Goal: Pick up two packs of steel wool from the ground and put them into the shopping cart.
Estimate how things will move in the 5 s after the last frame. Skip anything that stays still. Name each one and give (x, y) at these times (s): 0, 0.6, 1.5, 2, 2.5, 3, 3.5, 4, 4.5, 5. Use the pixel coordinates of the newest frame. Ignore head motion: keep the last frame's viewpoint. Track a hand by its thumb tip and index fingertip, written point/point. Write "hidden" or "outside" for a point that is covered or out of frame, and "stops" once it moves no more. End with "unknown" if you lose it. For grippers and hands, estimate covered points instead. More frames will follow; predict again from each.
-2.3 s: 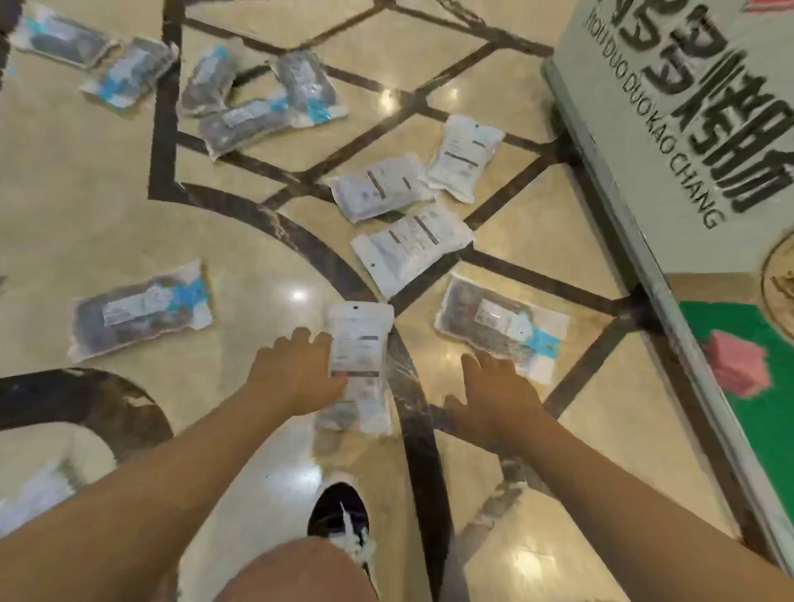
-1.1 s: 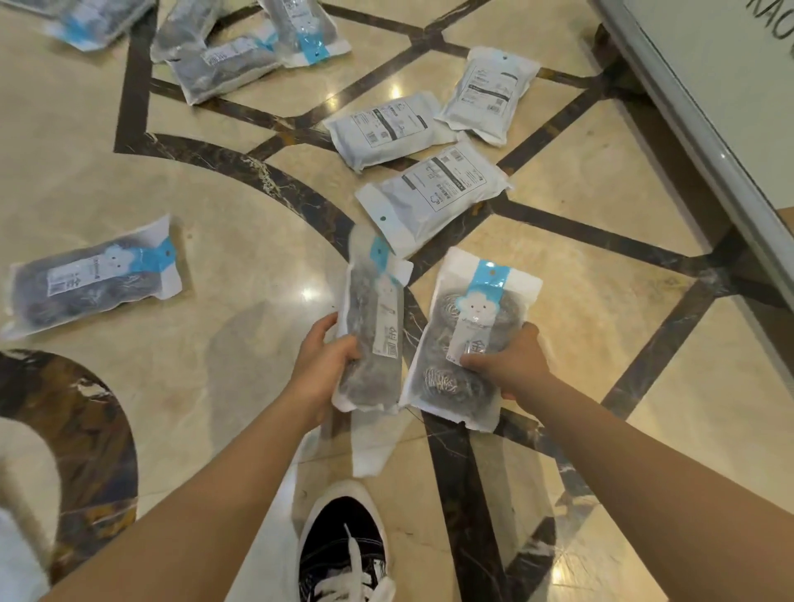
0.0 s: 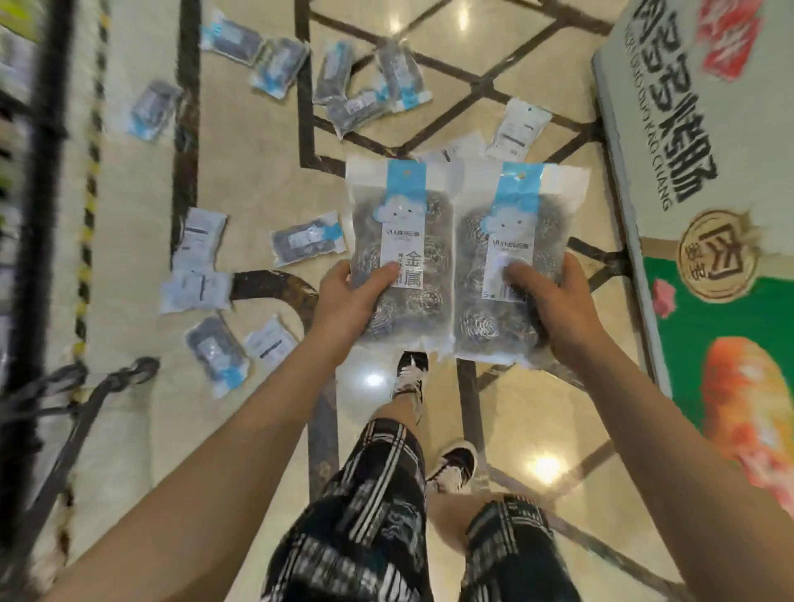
steel wool pack with blue label: (401, 254) outside outside outside outside outside outside outside hidden hidden
steel wool pack with blue label: (511, 261) outside outside outside outside outside outside outside hidden hidden
left hand: (399, 267)/(385, 266) outside outside outside outside outside outside outside outside (171, 92)/(190, 72)

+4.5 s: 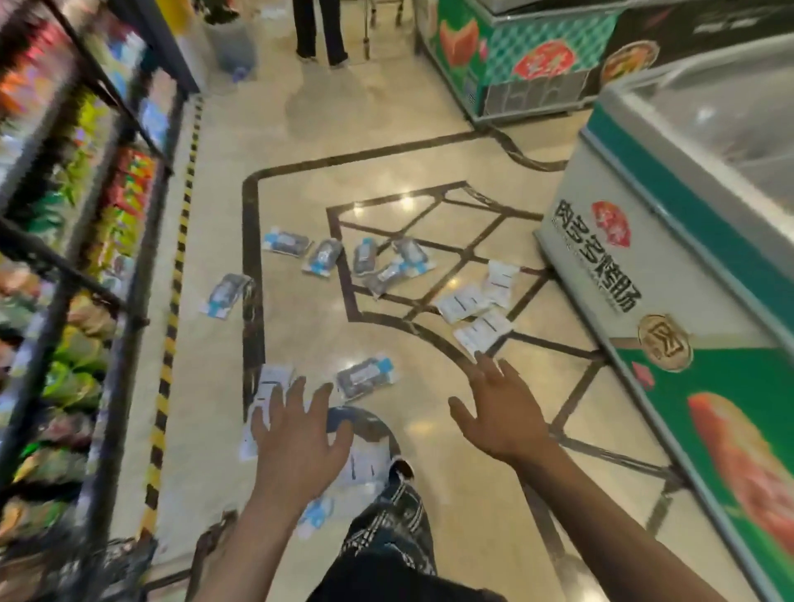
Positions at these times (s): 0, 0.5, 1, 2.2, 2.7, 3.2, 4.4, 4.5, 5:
steel wool pack with blue label: (463, 303) (463, 303) (463, 303) (450, 328) (453, 323) (458, 319) (493, 276) (458, 293) outside
steel wool pack with blue label: (483, 331) (483, 331) (483, 331) (497, 332) (490, 324) (501, 326) (588, 248) (549, 259) (191, 551)
left hand: (344, 421)/(329, 392) (431, 302)/(415, 290) (492, 285)/(477, 272) (466, 343)/(451, 322) (453, 332)/(453, 331) (463, 325)/(457, 325) (487, 268)/(477, 273) (451, 286)/(442, 292) outside
right hand: (449, 399)/(465, 367) (532, 311)/(545, 294) (557, 306)/(564, 301) (506, 350)/(505, 332) (500, 329)/(497, 328) (497, 326)/(509, 326) (600, 237)/(594, 239) (558, 247)/(553, 250) (174, 547)/(195, 505)

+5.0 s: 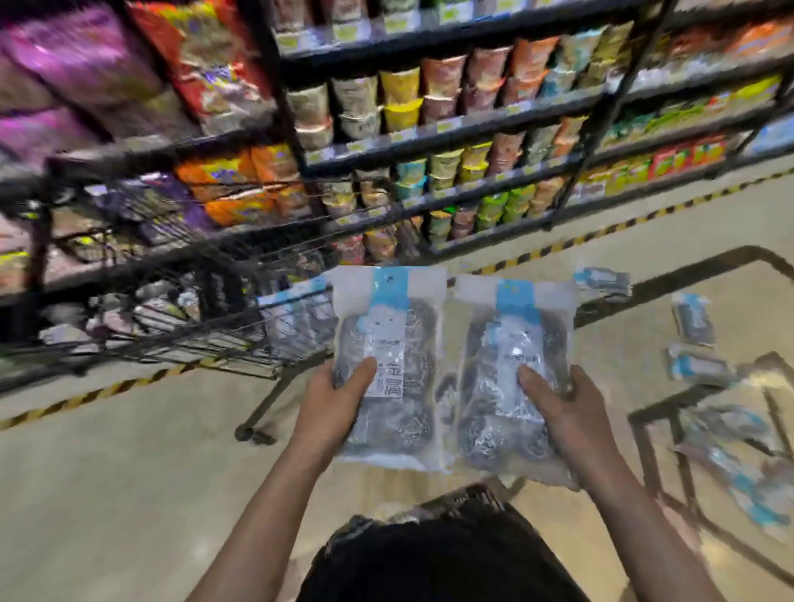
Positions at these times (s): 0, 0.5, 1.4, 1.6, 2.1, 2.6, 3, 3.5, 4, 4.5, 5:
steel wool pack with blue label: (388, 366) (227, 321) (320, 303) (325, 305) (316, 295) stops
steel wool pack with blue label: (514, 376) (325, 295) (380, 277) (380, 291) (367, 274) stops
left hand: (374, 357)/(366, 356) (205, 309)/(211, 314) (307, 287)/(304, 288) (317, 289)/(300, 285) (300, 275)/(302, 275) (250, 202)/(252, 198) (322, 272)/(327, 262) outside outside outside outside
right hand: (524, 367)/(541, 366) (316, 280)/(325, 272) (360, 264)/(380, 269) (364, 280)/(388, 278) (359, 263)/(366, 266) (355, 202)/(383, 204) (417, 334)/(459, 332) outside outside outside outside

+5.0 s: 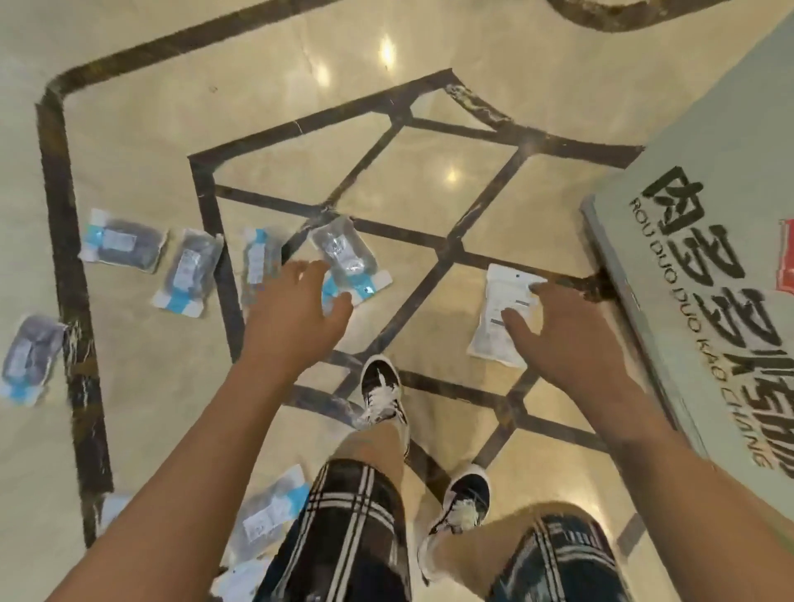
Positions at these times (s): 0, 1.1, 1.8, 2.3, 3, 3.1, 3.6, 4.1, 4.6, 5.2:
steel wool pack with blue label: (349, 257) (386, 313) (387, 298) (336, 309) hidden hidden hidden hidden hidden outside
steel wool pack with blue label: (505, 314) (461, 278) (442, 294) (460, 294) hidden hidden hidden hidden hidden outside
left hand: (343, 295)/(322, 268) (375, 328)/(372, 290) (398, 301)/(382, 304) (349, 316)/(325, 315) unknown
right hand: (506, 310)/(530, 288) (453, 277)/(464, 255) (433, 308)/(454, 296) (448, 313)/(481, 290) unknown

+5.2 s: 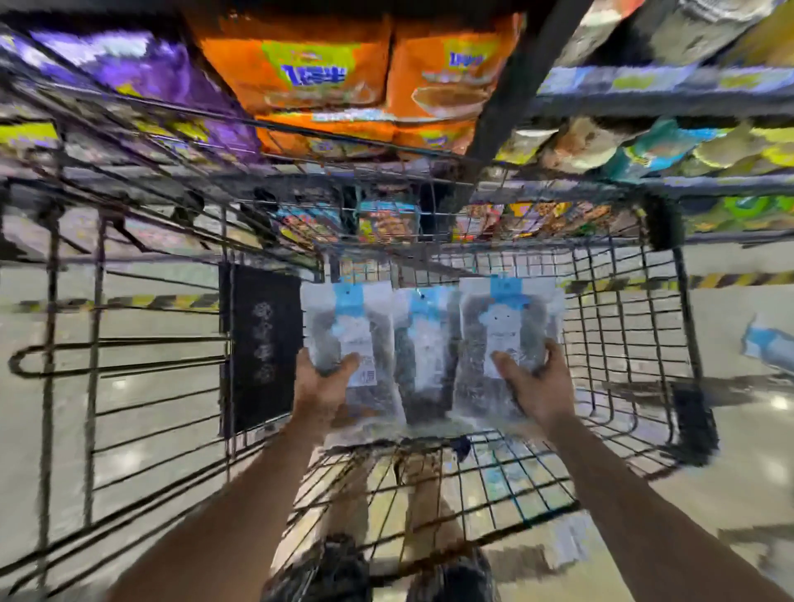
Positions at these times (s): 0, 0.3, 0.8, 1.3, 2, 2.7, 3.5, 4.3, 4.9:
steel wool pack with blue label: (352, 359) (348, 363) (353, 360) (374, 412) stops
steel wool pack with blue label: (504, 351) (513, 355) (512, 355) (521, 358) stops
left hand: (358, 361)/(330, 354) (359, 374)/(342, 353) (384, 373)/(363, 341) outside unknown
right hand: (495, 360)/(527, 350) (502, 362)/(529, 330) (539, 360)/(548, 362) unknown

